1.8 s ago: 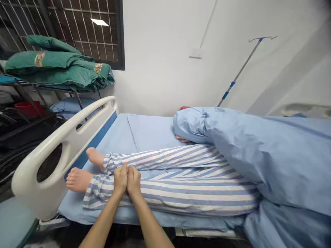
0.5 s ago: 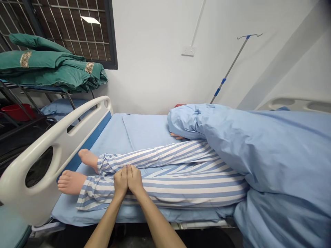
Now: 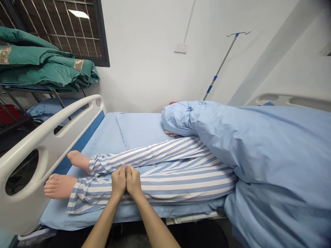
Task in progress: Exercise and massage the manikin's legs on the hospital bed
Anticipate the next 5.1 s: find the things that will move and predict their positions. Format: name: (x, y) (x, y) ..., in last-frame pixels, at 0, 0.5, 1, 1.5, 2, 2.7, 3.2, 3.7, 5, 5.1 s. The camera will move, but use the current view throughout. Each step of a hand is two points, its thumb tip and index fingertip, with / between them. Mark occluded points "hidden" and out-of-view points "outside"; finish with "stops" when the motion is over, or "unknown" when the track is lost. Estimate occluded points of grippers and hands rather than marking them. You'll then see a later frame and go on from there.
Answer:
left hand: (124, 165)/(124, 176) (129, 168)/(130, 178) (137, 165)/(138, 174) (141, 167)/(140, 177) (149, 165)/(149, 174) (156, 164)/(155, 174) (158, 165)/(158, 175) (165, 165)/(164, 175) (173, 162)/(172, 172) (174, 161)/(174, 172)
right hand: (129, 166)/(125, 175) (132, 166)/(130, 174) (141, 163)/(138, 171) (145, 166)/(142, 174) (152, 163)/(149, 171) (159, 163)/(157, 171) (161, 165)/(158, 173) (168, 161)/(167, 170) (179, 162)/(178, 171) (179, 162)/(178, 170)

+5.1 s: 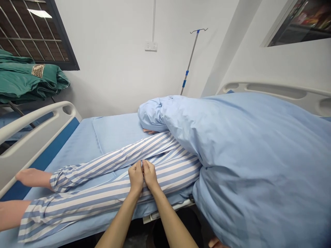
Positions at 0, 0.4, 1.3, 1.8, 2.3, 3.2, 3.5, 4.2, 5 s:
left hand: (139, 161)/(140, 172) (141, 163)/(143, 172) (150, 160)/(151, 169) (157, 160)/(157, 169) (158, 156)/(158, 166) (171, 152)/(171, 161) (170, 153)/(172, 162) (178, 153)/(181, 161) (92, 172)/(88, 182)
right hand: (144, 161)/(143, 169) (143, 161)/(142, 169) (153, 159)/(153, 167) (161, 155)/(160, 163) (165, 155)/(164, 163) (175, 152)/(174, 160) (173, 150)/(174, 158) (183, 148)/(183, 156) unknown

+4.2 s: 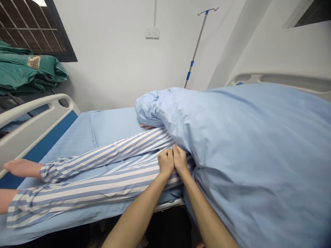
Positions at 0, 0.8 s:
left hand: (170, 150)/(171, 159) (78, 166)/(73, 176)

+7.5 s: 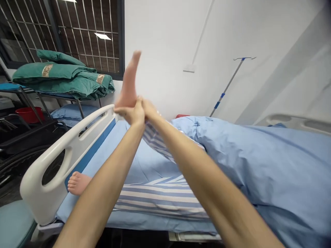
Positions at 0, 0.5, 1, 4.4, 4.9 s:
manikin's right leg in striped pajamas: (159, 140) (157, 148) (155, 155) hidden (155, 164)

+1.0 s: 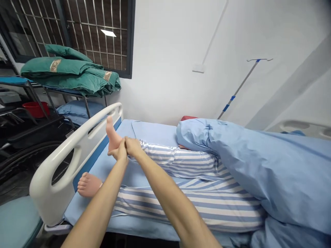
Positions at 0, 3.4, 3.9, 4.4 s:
manikin's right leg in striped pajamas: (164, 157) hidden (164, 167) (164, 167)
right hand: (125, 143)/(125, 141) (137, 199)/(137, 190) (103, 204)/(109, 185) (100, 212)/(108, 190)

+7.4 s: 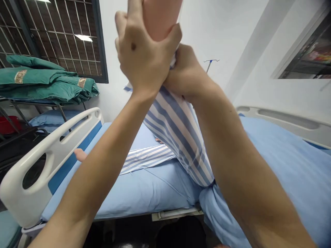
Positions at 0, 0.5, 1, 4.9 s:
manikin's left leg in striped pajamas: (173, 124) (140, 154) (139, 187) (138, 186)
left hand: (168, 11)/(150, 52) (85, 119)/(70, 114) (86, 183)/(84, 184) (77, 195)/(81, 181)
right hand: (175, 48)/(156, 77) (89, 140)/(93, 125) (88, 197)/(91, 182) unknown

